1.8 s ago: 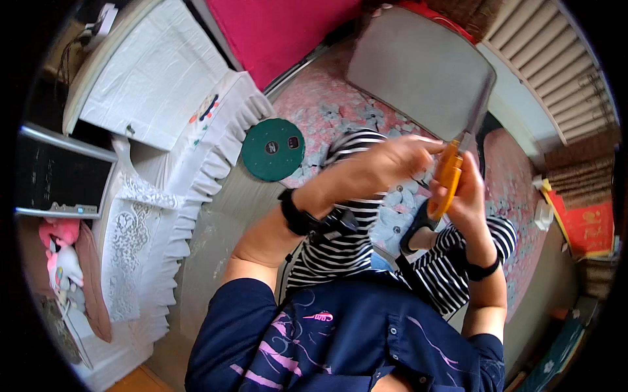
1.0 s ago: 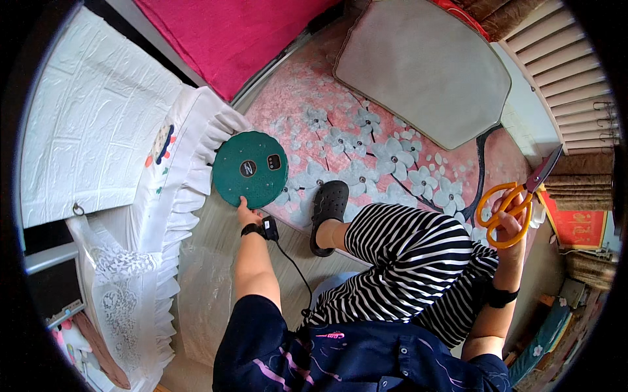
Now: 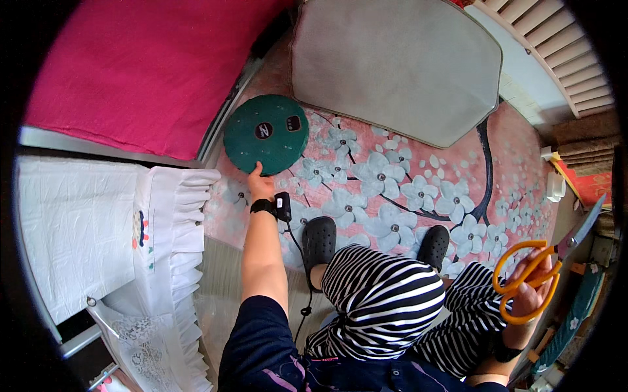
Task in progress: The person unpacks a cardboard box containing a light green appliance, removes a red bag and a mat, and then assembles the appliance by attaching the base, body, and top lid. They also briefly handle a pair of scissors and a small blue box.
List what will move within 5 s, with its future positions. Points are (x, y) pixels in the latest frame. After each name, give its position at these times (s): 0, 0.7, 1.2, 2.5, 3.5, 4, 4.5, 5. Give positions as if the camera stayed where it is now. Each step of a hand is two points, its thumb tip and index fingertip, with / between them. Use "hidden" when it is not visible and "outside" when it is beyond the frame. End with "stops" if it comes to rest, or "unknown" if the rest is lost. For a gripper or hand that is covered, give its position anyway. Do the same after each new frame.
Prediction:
orange-handled scissors: (545, 265) (529, 252) (507, 275) (454, 258) (463, 297) hidden hidden hidden
left hand: (257, 160)/(255, 156) (271, 157)/(273, 166) (334, 236)/(344, 232) (236, 319)/(248, 304) (335, 373)/(331, 358) unknown
right hand: (521, 283)/(530, 250) (509, 271)/(517, 238) (489, 289)/(497, 257) (472, 277)/(476, 262) (483, 316)/(485, 286) unknown

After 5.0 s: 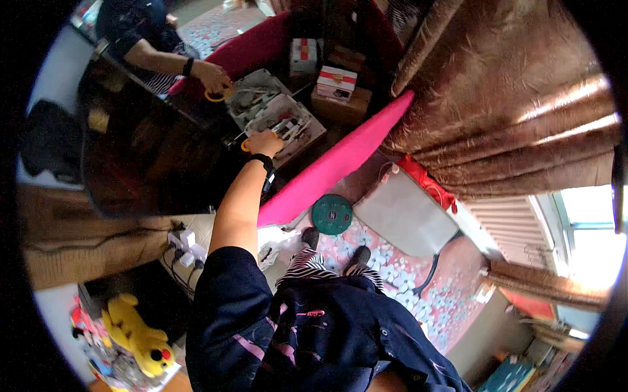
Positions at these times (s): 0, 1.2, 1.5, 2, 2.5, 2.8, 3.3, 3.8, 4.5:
left hand: (277, 143)/(268, 141) (368, 287)/(363, 282) (399, 309)/(399, 305) (426, 326)/(425, 323) (431, 352)/(432, 350) (433, 376)/(435, 374) outside outside outside
right hand: (408, 322)/(411, 320) (363, 352)/(362, 349) (372, 373)/(372, 368) (367, 371)/(363, 372) (370, 383)/(363, 380) (368, 391)/(365, 388) outside outside/(338, 391) (349, 378)/(349, 378)

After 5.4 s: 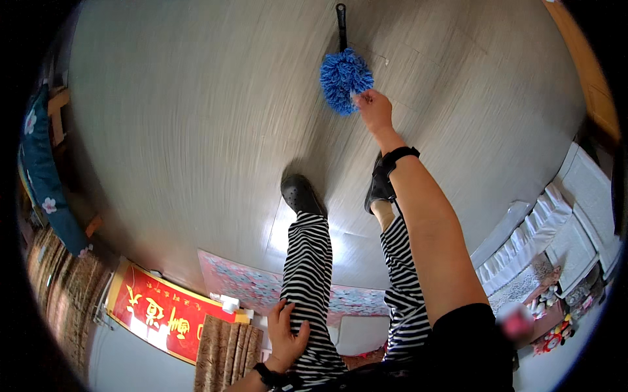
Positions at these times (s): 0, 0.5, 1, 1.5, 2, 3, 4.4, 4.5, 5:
small clear plastic scrap: (354, 98) (380, 327) (171, 357) hidden hidden hidden hidden hidden hidden
left hand: (306, 323)/(293, 306) (335, 344)/(327, 312) unknown
right hand: (354, 97)/(358, 99) (383, 326)/(394, 316) unknown

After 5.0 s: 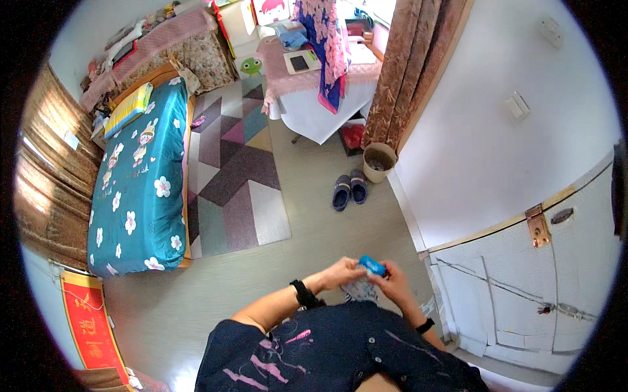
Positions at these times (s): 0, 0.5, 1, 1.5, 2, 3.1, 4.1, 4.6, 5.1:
small blue and white package: (366, 275) (361, 192) (384, 150) (387, 146) hidden hidden hidden hidden hidden
left hand: (365, 271)/(368, 275) (362, 182)/(365, 184) (383, 139)/(382, 145) (359, 165)/(358, 167) (371, 191)/(371, 188) outside outside outside unknown
right hand: (370, 277)/(375, 269) (435, 237)/(436, 237) (429, 272)/(429, 276) (402, 270)/(400, 274) (315, 319)/(308, 319) (241, 337)/(242, 333) outside outside outside

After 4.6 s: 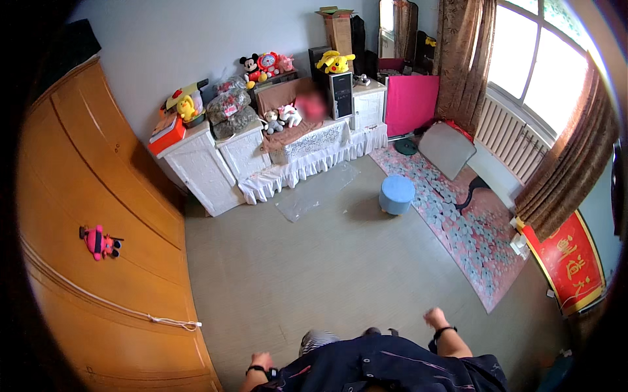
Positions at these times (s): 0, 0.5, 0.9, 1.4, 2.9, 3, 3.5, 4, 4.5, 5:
tall cardboard box: (339, 32) (339, 32) (339, 32) (339, 32) (339, 32) (339, 32) (345, 32) (346, 34) (348, 30) (351, 28)
left hand: (270, 349)/(271, 352) (277, 255)/(276, 256) (297, 186)/(298, 187) (289, 201)/(292, 201) (331, 43)/(330, 44) (332, 41)/(329, 42) (337, 47)/(332, 47) (338, 49)/(334, 50) (340, 46)/(336, 45) (340, 40)/(336, 40)
right hand: (426, 317)/(429, 321) (415, 282)/(417, 284) (411, 228)/(412, 232) (378, 91)/(378, 91) (352, 39)/(352, 41) (353, 41)/(351, 44) (347, 45)/(344, 50) (347, 40)/(342, 43) (348, 36)/(343, 39) (348, 30)/(342, 33)

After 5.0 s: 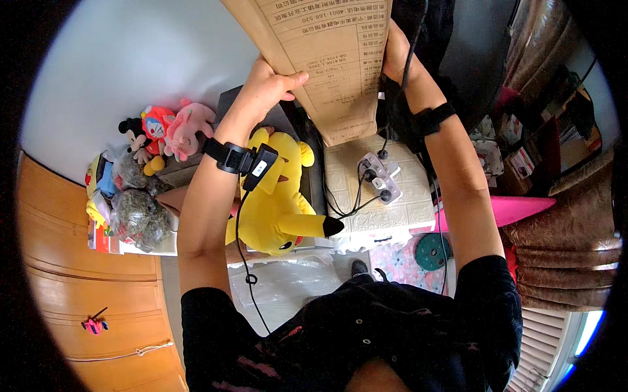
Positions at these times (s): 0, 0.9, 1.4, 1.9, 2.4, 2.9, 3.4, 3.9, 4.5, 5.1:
tall cardboard box: (332, 54) (304, 182) outside outside (226, 375) (225, 353) (235, 350) (231, 351) (217, 359) (217, 359)
light green appliance with round base: hidden hidden hidden outside (239, 364) (230, 356) (237, 354) (242, 352) (230, 351) (237, 343)
left hand: (310, 71)/(304, 57) (272, 116)/(288, 71) outside/(299, 389) outside/(268, 375) (210, 374)/(216, 365) (208, 354)/(217, 350) (219, 359)/(227, 356) (196, 359)/(207, 354) (211, 369)/(206, 363) (211, 362)/(212, 358)

